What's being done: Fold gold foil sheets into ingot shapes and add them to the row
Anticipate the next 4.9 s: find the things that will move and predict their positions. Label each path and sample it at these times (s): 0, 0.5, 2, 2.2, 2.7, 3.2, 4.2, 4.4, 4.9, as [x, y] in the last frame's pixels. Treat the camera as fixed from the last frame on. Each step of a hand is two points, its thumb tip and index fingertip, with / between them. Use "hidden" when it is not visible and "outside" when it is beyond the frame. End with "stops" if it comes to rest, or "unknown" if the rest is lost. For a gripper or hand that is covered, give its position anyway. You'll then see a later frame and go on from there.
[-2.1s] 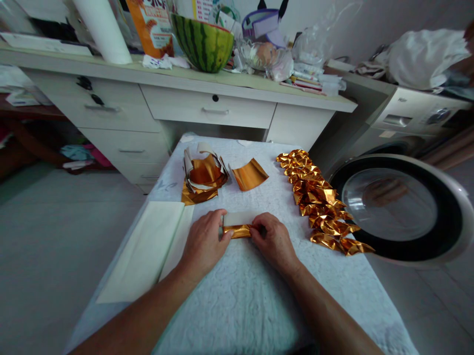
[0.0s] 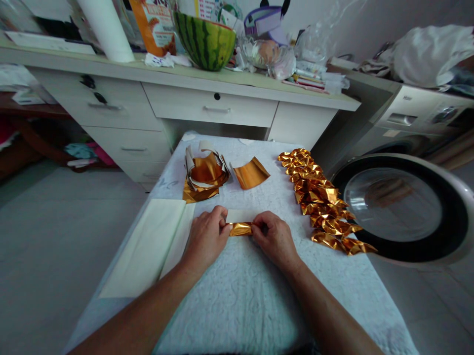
left hand: [227, 225]/[228, 219] [228, 224]/[227, 215] [226, 223]/[226, 210] [226, 224]/[226, 209] [225, 223]/[225, 206] [225, 223]/[224, 205] [225, 223]/[223, 204] [225, 223]/[224, 209] [225, 223]/[224, 213]

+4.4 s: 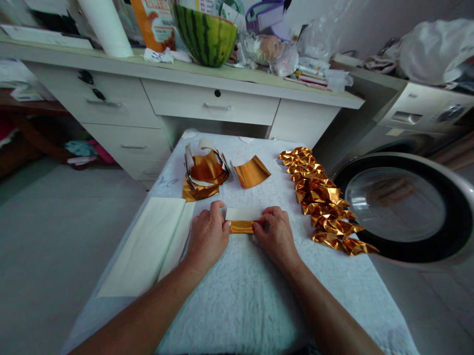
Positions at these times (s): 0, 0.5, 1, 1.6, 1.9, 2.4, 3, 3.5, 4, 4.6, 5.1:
left hand: [225, 222]/[225, 208] [225, 222]/[224, 212] [227, 223]/[230, 223] [233, 238]/[237, 232] [241, 254]/[239, 231] [236, 260]/[236, 232] [229, 260]/[229, 235] [228, 261]/[229, 235] [234, 262]/[235, 236] [227, 254]/[225, 232] [227, 246]/[236, 230]
right hand: [257, 223]/[256, 227] [258, 223]/[257, 227] [258, 223]/[257, 227] [257, 223]/[251, 220] [247, 234]/[245, 233] [247, 243]/[236, 229] [253, 250]/[242, 233] [276, 252]/[259, 234] [262, 239]/[248, 229] [236, 263]/[235, 228] [235, 262]/[235, 226]

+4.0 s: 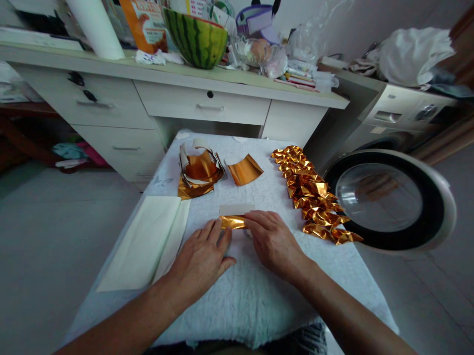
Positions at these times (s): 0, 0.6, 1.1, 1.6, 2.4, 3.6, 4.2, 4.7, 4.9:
left hand: [229, 255]/[230, 231] [223, 249]/[220, 227] [222, 240]/[231, 225] [220, 245]/[223, 231] [221, 241]/[224, 230] [232, 230]/[234, 225] [224, 222]/[232, 219] [231, 226]/[238, 216] [231, 227]/[237, 220]
right hand: [255, 232]/[242, 223] [231, 255]/[230, 223] [230, 255]/[229, 222] [229, 262]/[227, 226] [248, 262]/[243, 227] [251, 226]/[243, 222] [255, 219]/[247, 219] [254, 226]/[246, 227] [248, 230]/[242, 231]

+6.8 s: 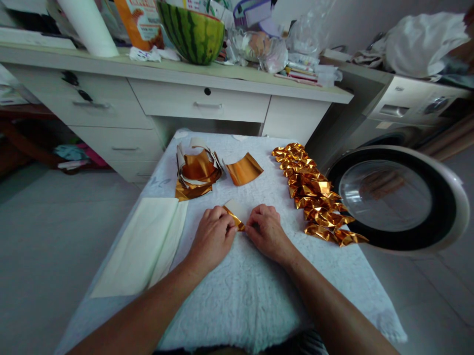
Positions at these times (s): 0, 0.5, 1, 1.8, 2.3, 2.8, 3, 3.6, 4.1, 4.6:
right hand: [247, 227]/[247, 230] [245, 226]/[247, 230] [246, 227]/[248, 231] [245, 227]/[248, 231] [246, 226]/[248, 231] [246, 225]/[248, 230] [246, 226]/[249, 230] [246, 226]/[248, 228] [239, 227]/[247, 223] [243, 226]/[247, 210]

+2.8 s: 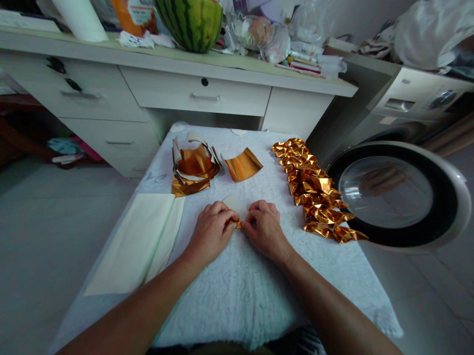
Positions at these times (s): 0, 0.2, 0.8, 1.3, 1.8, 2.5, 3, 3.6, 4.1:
left hand: [233, 223]/[238, 223] [233, 223]/[238, 222] [231, 223]/[239, 223] [232, 223]/[239, 223] [231, 223]/[239, 223] [230, 224]/[239, 223] [229, 224]/[239, 223] [226, 227]/[239, 223] [224, 215]/[225, 198]
right hand: [244, 222]/[247, 227] [244, 223]/[247, 227] [245, 223]/[247, 225] [238, 223]/[246, 219] [241, 223]/[245, 207] [255, 225]/[252, 202] [239, 223]/[248, 199] [247, 223]/[252, 204] [243, 225]/[249, 208]

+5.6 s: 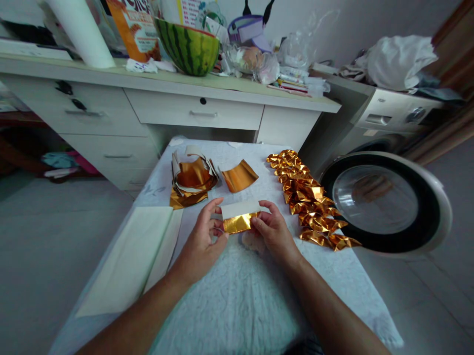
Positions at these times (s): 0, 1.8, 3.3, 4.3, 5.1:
gold foil sheet with white backing: [240, 217] [238, 237] [235, 229] stops
left hand: [226, 232]/[223, 203] [235, 247]/[234, 255] [226, 241]/[227, 245] stops
right hand: [251, 217]/[257, 207] [246, 237]/[242, 236] [237, 239]/[240, 243] stops

